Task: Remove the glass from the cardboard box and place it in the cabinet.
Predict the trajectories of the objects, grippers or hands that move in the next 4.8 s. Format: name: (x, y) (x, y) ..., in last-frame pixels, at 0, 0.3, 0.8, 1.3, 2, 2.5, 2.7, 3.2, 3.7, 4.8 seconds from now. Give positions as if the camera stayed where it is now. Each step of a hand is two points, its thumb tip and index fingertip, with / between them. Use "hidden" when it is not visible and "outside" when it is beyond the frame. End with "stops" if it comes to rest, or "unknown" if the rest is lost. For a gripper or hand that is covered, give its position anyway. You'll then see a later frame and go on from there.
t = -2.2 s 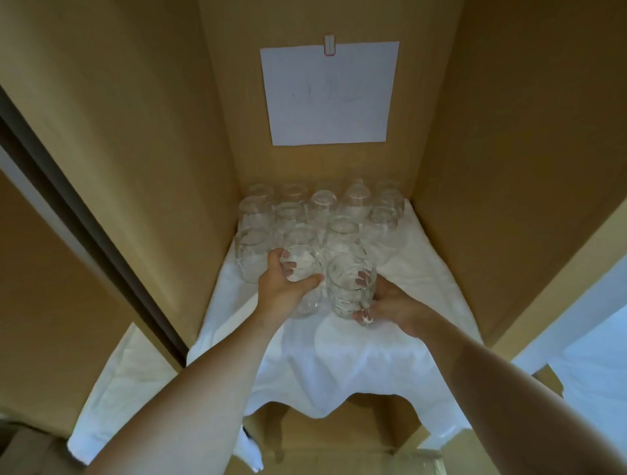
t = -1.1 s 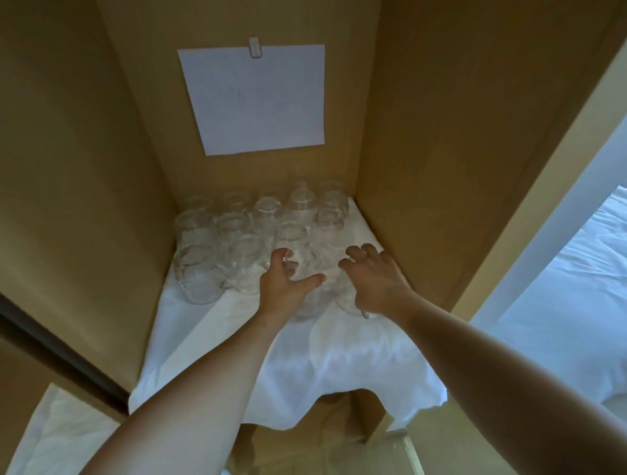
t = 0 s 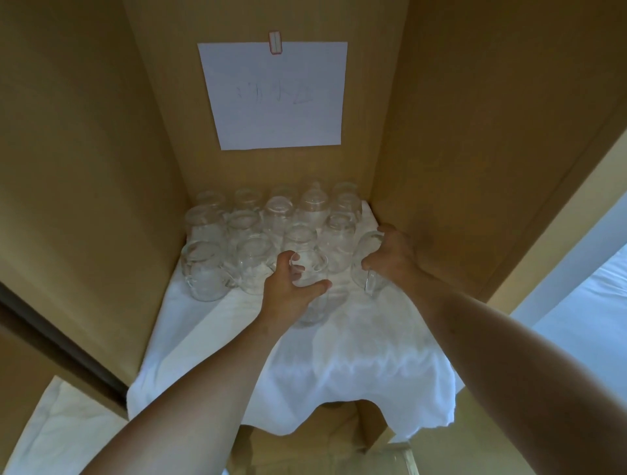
clear drinking glass: (311, 291) (309, 291) (310, 289) (304, 295) (263, 301) (219, 302) (206, 301) (190, 297) (196, 296) (196, 296)
left hand: (330, 281)/(301, 256) (328, 278)/(300, 255) (329, 279)/(300, 255) (321, 281)/(290, 260) (251, 322)/(213, 290) (225, 356)/(199, 327) (217, 364)/(197, 337) (208, 365)/(196, 344) (205, 365)/(200, 351) outside/(130, 434)
right hand: (361, 263)/(379, 227) (361, 254)/(378, 220) (358, 257)/(376, 229) (337, 289)/(339, 286) (285, 273)/(304, 274) (201, 308)/(209, 264) (183, 308)/(190, 263) (165, 313)/(169, 264) (179, 308)/(193, 253) (204, 464)/(223, 374)

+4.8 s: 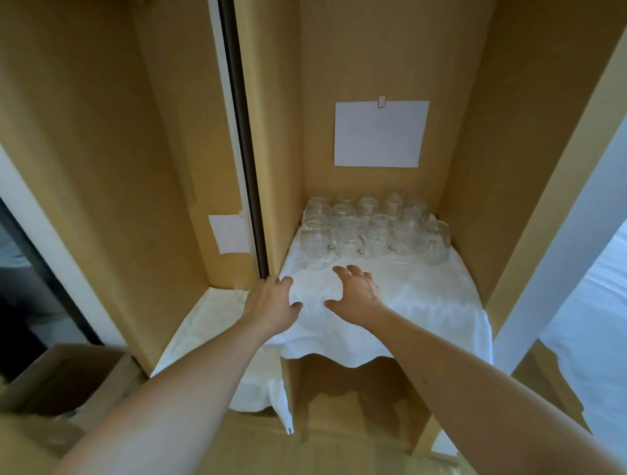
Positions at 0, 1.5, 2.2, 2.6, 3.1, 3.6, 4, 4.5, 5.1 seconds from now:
clear glass tumbler: (241, 289) (241, 289) (241, 289) (241, 289) (241, 289) (241, 289) (241, 289) (240, 289) (227, 273)
clear glass tumbler: hidden (265, 289) (265, 289) (265, 289) (265, 289) (265, 289) (265, 289) (261, 292) (252, 280)
left hand: (302, 299)/(289, 281) (152, 326)/(149, 309) (199, 293)/(196, 282) (208, 290)/(205, 282) (219, 285)/(212, 281) (236, 286)/(226, 279) (241, 288)/(230, 278) (241, 289)/(236, 281) (230, 272)/(225, 266)
right hand: (325, 300)/(337, 265) (172, 341)/(192, 313) (212, 302)/(229, 291) (218, 302)/(232, 296) (233, 295)/(246, 293) (253, 287)/(269, 282) (253, 288)/(272, 277) (248, 293)/(263, 283) (236, 278)/(252, 273)

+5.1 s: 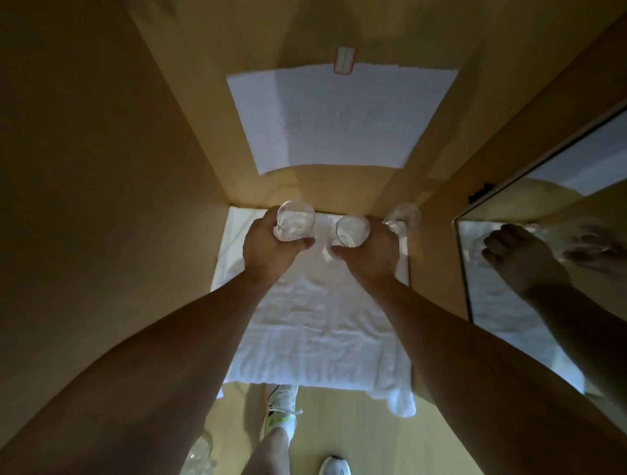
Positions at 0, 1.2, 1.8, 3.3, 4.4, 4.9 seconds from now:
clear glass tumbler: (294, 221) hidden hidden hidden hidden outside
clear glass tumbler: (351, 233) hidden hidden hidden hidden outside

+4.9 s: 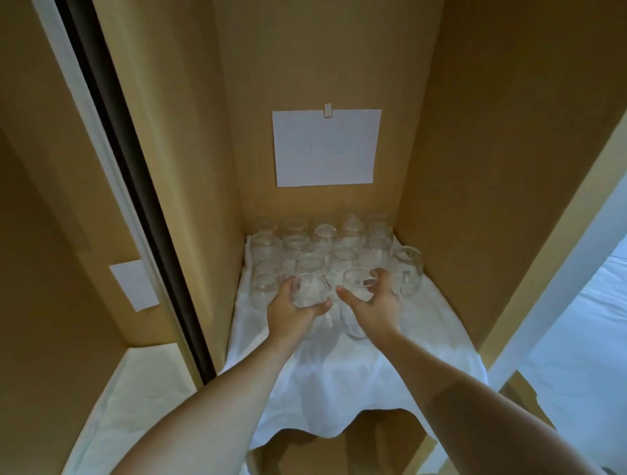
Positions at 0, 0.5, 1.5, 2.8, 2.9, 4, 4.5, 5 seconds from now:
clear glass tumbler: (311, 299) (316, 299) (317, 294) (314, 291) (314, 292) (311, 289) (314, 284) (313, 281)
clear glass tumbler: (359, 304) (362, 297) (367, 301) (363, 291) (366, 290) (346, 296) (356, 286) (355, 282)
left hand: (332, 300)/(305, 278) (330, 321)/(299, 287) (321, 318)/(295, 280) (299, 300)/(314, 263) (298, 300)/(313, 263) (301, 302)/(314, 265) (313, 297)/(317, 268) (313, 297)/(317, 265)
right hand: (338, 285)/(371, 269) (339, 307)/(368, 275) (346, 327)/(364, 306) (360, 321)/(367, 285) (368, 318)/(369, 278) (339, 313)/(329, 269) (353, 300)/(343, 258) (354, 290)/(343, 252)

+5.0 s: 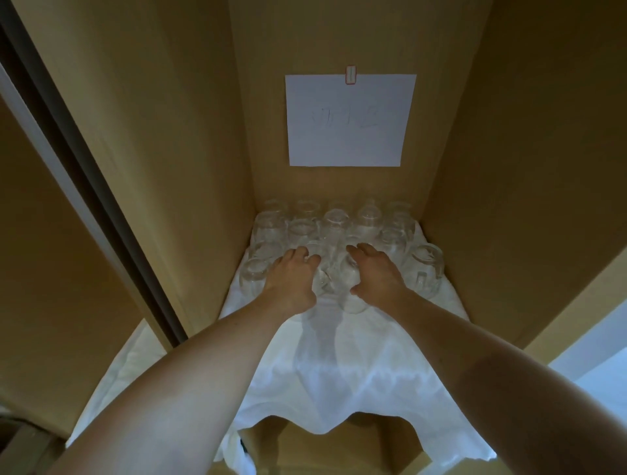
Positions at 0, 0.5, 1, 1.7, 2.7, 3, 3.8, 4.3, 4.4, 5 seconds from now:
clear glass tumbler: (306, 274) hidden hidden (274, 345) hidden hidden hidden hidden hidden hidden
clear glass tumbler: (354, 281) hidden hidden (334, 346) hidden hidden hidden hidden hidden hidden
left hand: (307, 291)/(317, 255) (314, 281)/(302, 248) (271, 323)/(256, 286) (71, 459)/(57, 392) (14, 397)/outside (38, 369)/(26, 336) (71, 340)/(76, 315) (128, 335)/(132, 315) (139, 330)/(143, 312) (189, 329)/(187, 319)
right hand: (355, 288)/(348, 244) (341, 295)/(335, 248) (285, 320)/(283, 267) (129, 450)/(138, 367) (44, 402)/(61, 346) (66, 374)/(87, 332) (87, 356)/(117, 326) (146, 351)/(172, 333) (161, 342)/(187, 328) (210, 321)/(233, 321)

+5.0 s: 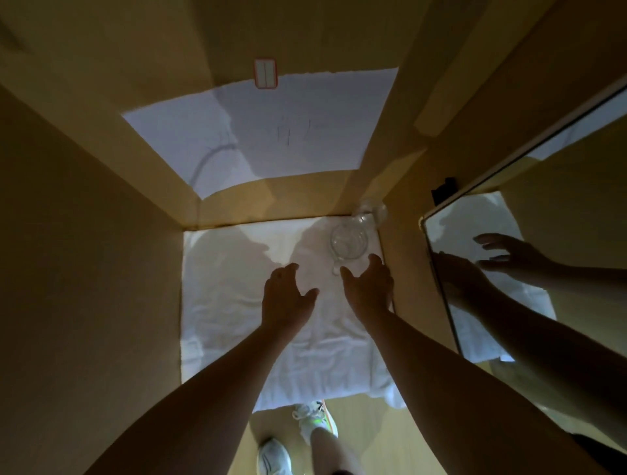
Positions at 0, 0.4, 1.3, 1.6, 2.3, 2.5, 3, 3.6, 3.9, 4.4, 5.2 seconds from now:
dimpled glass mug: (349, 242) (349, 242) (337, 245) (303, 255) (251, 239) (220, 204) hidden hidden hidden hidden hidden
tall clear glass: (369, 214) (369, 214) (369, 223) (358, 239) (351, 240) (375, 239) hidden hidden hidden hidden hidden
left hand: (316, 287)/(294, 263) (330, 277)/(309, 258) (331, 271)/(330, 273) (300, 279)/(299, 284) (244, 266)/(237, 268) (208, 245)/(203, 247) unknown
right hand: (343, 265)/(373, 255) (345, 232)/(387, 230) (349, 222)/(380, 221) (338, 238)/(370, 235) (323, 246)/(367, 228) (341, 231)/(412, 209) unknown

